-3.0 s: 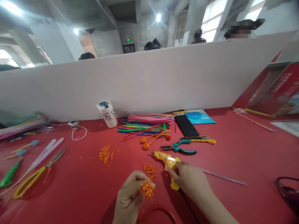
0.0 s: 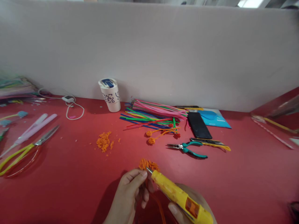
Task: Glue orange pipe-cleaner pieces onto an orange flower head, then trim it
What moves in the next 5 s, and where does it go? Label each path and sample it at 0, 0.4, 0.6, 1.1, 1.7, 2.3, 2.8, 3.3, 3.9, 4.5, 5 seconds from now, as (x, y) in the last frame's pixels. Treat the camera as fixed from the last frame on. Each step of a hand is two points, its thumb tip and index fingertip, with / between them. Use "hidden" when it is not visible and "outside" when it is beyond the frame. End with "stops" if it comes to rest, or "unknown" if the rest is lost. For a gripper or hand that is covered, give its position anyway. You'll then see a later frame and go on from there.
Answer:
yellow hot glue gun: hidden (191, 181) (185, 165) (174, 159) stops
orange pipe-cleaner flower with stem: (144, 166) (141, 163) (142, 163) (143, 164) (147, 166) (156, 177) (157, 178) (156, 177) (156, 180) (156, 193) (156, 193)
left hand: (149, 171)/(150, 183) (145, 168)/(148, 176) (145, 170)/(148, 175) (144, 171)/(148, 178) (147, 174)/(150, 180) (156, 185)/(157, 194) (157, 186)/(155, 198) (157, 185)/(154, 196) (160, 188)/(160, 197) (155, 191)/(162, 189) (151, 194)/(163, 189)

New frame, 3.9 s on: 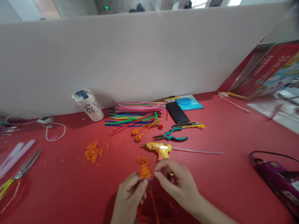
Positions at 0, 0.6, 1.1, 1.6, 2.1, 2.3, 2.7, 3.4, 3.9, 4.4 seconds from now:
orange pipe-cleaner flower with stem: (144, 172) (143, 183) (144, 183) (143, 183) (143, 183) (139, 178) (139, 167) (149, 158) (146, 167) (154, 174)
left hand: (148, 178)/(150, 186) (143, 182)/(149, 178) (140, 186)/(149, 178) (140, 185)/(149, 179) (141, 186)/(149, 178) (141, 179)/(146, 177) (143, 174)/(146, 177) (149, 173)/(157, 172) (152, 177)/(153, 179) (161, 185)/(158, 190)
right hand: (156, 173)/(154, 176) (154, 186)/(154, 192) (153, 184)/(152, 190) (153, 185)/(154, 191) (153, 183)/(152, 189) (154, 179)/(154, 187) (142, 186)/(143, 195) (159, 170)/(157, 185) (154, 190)/(157, 203) (165, 177)/(161, 174)

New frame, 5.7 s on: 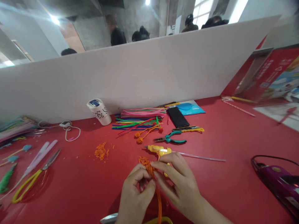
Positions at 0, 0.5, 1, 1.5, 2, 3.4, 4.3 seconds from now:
orange pipe-cleaner flower with stem: (149, 169) (150, 168) (150, 168) (144, 160) (144, 168) (151, 180) (151, 172)
left hand: (152, 178)/(151, 188) (152, 178)/(152, 187) (152, 178)/(153, 187) (149, 168)/(148, 174) (152, 174)/(152, 171) (151, 183)/(153, 193) (156, 179)/(156, 188)
right hand: (158, 171)/(152, 166) (159, 171)/(153, 169) (159, 174)/(152, 166) (147, 177)/(149, 186) (149, 175)/(157, 189) (167, 185)/(159, 184) (162, 178)/(154, 176)

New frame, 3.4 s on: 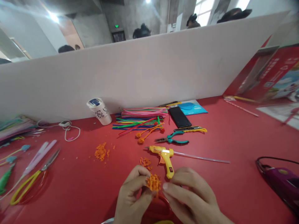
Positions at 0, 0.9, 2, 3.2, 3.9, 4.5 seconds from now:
yellow hot glue gun: (163, 152) (163, 152) (163, 152) (163, 152) (171, 146) (178, 151)
orange pipe-cleaner flower with stem: (154, 183) (154, 175) (152, 174) (144, 163) (141, 172) (142, 177)
left hand: (154, 187)/(156, 197) (159, 182)/(160, 191) (153, 179)/(155, 190) (146, 169)/(148, 171) (136, 178)/(140, 176) (135, 181)/(141, 178)
right hand: (172, 189)/(164, 189) (166, 182)/(158, 180) (164, 183)/(157, 179) (166, 158)/(173, 164) (167, 156)/(167, 158) (167, 162)/(168, 164)

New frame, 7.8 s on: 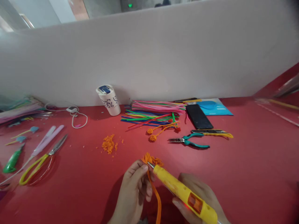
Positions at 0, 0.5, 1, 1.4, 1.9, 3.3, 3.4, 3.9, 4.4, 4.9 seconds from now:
yellow hot glue gun: (182, 192) (181, 192) (180, 193) (180, 193) (180, 193) (180, 152) stops
orange pipe-cleaner flower with stem: (147, 159) (147, 158) (147, 158) (146, 158) (146, 159) (143, 156) (145, 157) (153, 163) (159, 167) (161, 171)
left hand: (147, 164)/(148, 172) (147, 164)/(148, 172) (147, 164)/(148, 172) (147, 164)/(147, 172) (147, 164)/(147, 172) (145, 162)/(145, 169) (146, 162)/(146, 170) (154, 168)/(153, 177) (160, 173)/(159, 180) (162, 176)/(160, 183)
right hand: (173, 193)/(185, 203) (171, 192)/(183, 203) (170, 194)/(184, 205) (170, 193)/(185, 204) (171, 195)/(185, 206) (180, 158)/(190, 172) (180, 158)/(189, 169) (166, 166)/(166, 172) (172, 174)/(169, 175) (171, 176)/(170, 180)

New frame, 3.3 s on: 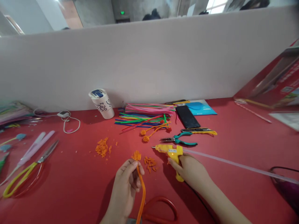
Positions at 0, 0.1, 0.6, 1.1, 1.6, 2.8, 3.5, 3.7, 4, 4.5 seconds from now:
orange pipe-cleaner flower with stem: (136, 157) (138, 157) (146, 163) (152, 166) (154, 169) (153, 182) (154, 185) (151, 184) (154, 185) (155, 187)
small orange pipe-cleaner piece: hidden hidden hidden (158, 170) (158, 174) (161, 185) (161, 187) (162, 187) (161, 188) (162, 190)
left hand: (138, 162)/(138, 168) (139, 162)/(139, 169) (147, 167)/(146, 176) (152, 172)/(151, 178) (154, 175)/(153, 181) (149, 185)/(153, 184) (148, 187)/(155, 184) (148, 186)/(154, 181) (150, 187)/(156, 184) (149, 188)/(159, 184)
right hand: (171, 157)/(180, 169) (172, 157)/(179, 167) (159, 165)/(158, 170) (163, 172)/(160, 173) (163, 174)/(161, 177) (162, 184)/(163, 191) (164, 185)/(164, 192) (165, 186)/(164, 192) (163, 188)/(163, 194) (163, 189)/(163, 194)

